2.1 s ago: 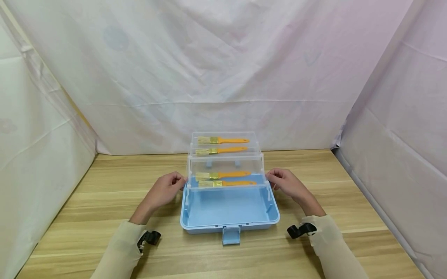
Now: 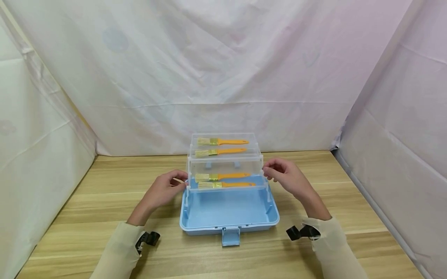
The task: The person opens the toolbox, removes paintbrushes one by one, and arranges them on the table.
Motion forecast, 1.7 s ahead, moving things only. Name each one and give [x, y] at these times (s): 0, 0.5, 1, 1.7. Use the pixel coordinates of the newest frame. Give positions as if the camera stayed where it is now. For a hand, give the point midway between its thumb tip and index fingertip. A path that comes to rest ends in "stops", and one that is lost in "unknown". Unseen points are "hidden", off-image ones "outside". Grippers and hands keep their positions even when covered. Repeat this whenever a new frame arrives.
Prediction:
right hand: [266, 170] [259, 175] [249, 173] unknown

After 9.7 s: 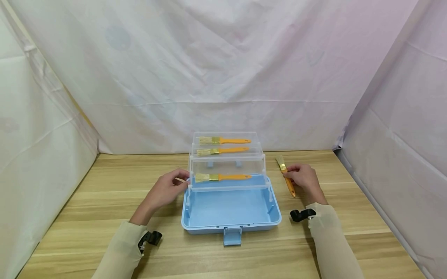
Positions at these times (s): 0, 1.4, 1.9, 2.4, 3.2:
right hand: [288, 174] [291, 167] [286, 159] [275, 158] unknown

